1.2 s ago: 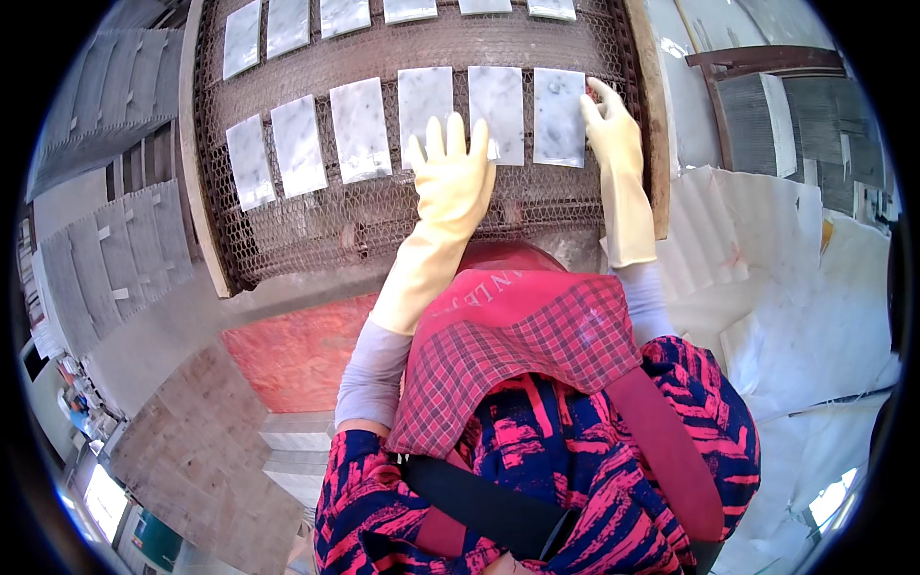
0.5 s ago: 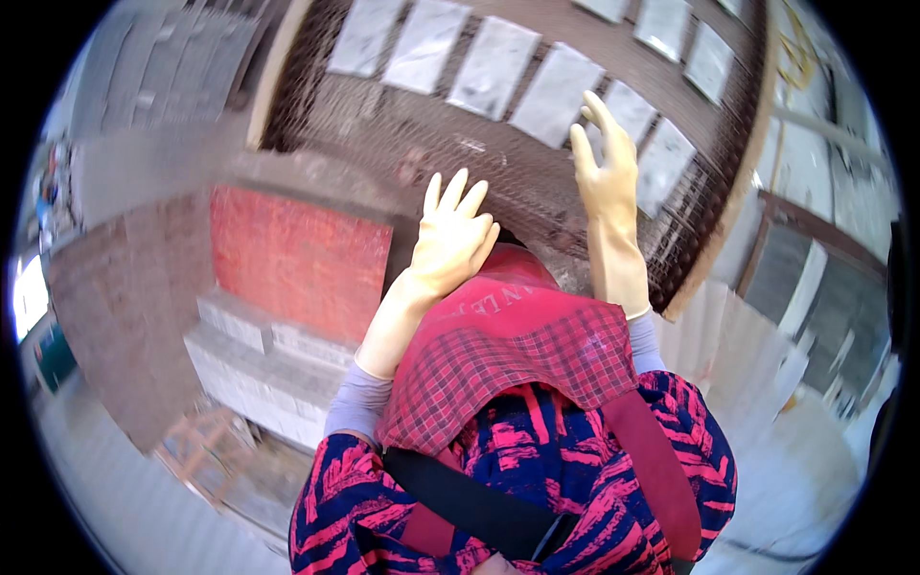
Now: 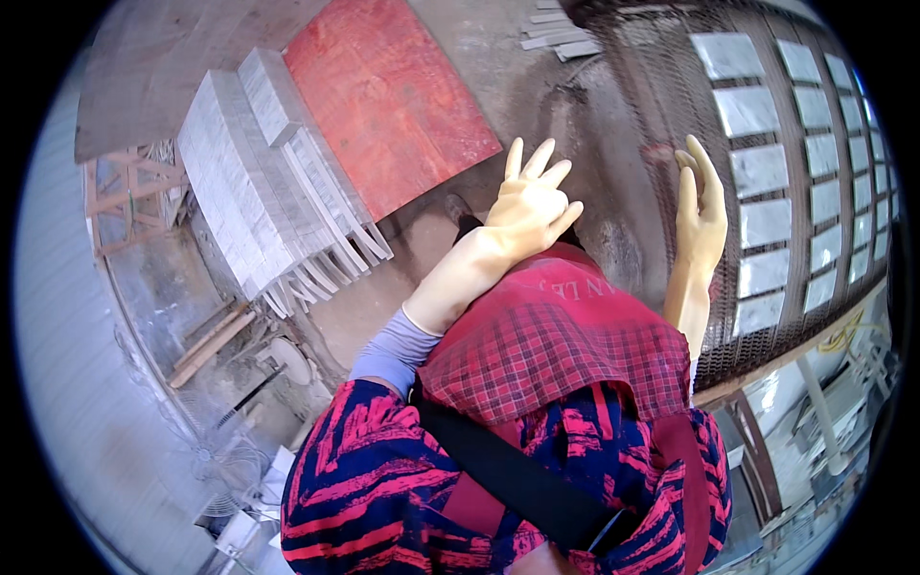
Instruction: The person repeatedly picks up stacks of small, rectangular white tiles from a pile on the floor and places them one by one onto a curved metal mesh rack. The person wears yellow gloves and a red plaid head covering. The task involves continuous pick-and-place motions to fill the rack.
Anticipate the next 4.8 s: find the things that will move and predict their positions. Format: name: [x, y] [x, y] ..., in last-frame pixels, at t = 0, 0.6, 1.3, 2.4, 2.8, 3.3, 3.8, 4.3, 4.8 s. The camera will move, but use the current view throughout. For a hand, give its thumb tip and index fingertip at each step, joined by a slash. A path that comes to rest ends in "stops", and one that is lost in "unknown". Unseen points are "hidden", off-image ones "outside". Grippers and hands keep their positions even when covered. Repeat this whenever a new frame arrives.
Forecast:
stack of white marble tiles: [283, 126] [283, 126] [283, 126] [257, 104] [256, 99] [271, 95] [265, 104] [263, 114] [275, 117]
left hand: [578, 212]/[554, 211] [442, 210]/[426, 187] [309, 148]/[284, 136] [307, 147]/[284, 135] [305, 150]/[282, 137] stops
right hand: [687, 171]/[695, 144] [517, 178]/[497, 153] [387, 99]/[381, 82] [339, 95]/[355, 84] [333, 108]/[349, 90] [339, 117]/[353, 97] [344, 115]/[350, 95] [347, 116]/[353, 95] [359, 124]/[360, 104]

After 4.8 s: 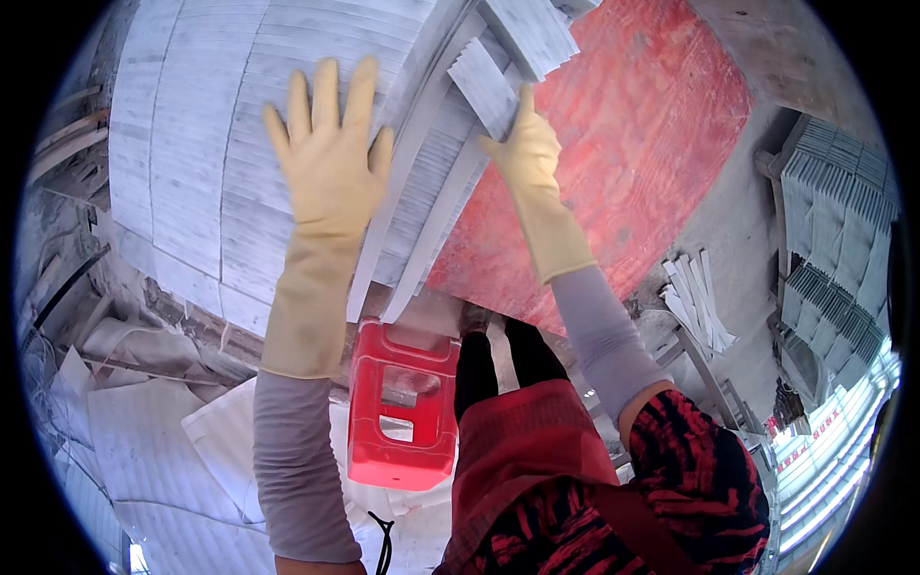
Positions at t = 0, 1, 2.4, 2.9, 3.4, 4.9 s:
stack of white marble tiles: [484, 86] [610, 476] outside outside stops
white marble tile: hidden hidden hidden hidden [670, 489] [675, 546]
left hand: [380, 128]/[369, 61] [580, 365]/[560, 329] [660, 563]/[664, 528] [668, 567]/[670, 530] [681, 545]/[680, 515] [678, 550]/[680, 526]
right hand: [484, 142]/[518, 117] [588, 468]/[589, 442] [695, 485]/[694, 476] [668, 556]/[669, 540] [670, 508]/[669, 496] [663, 549]/[655, 535]

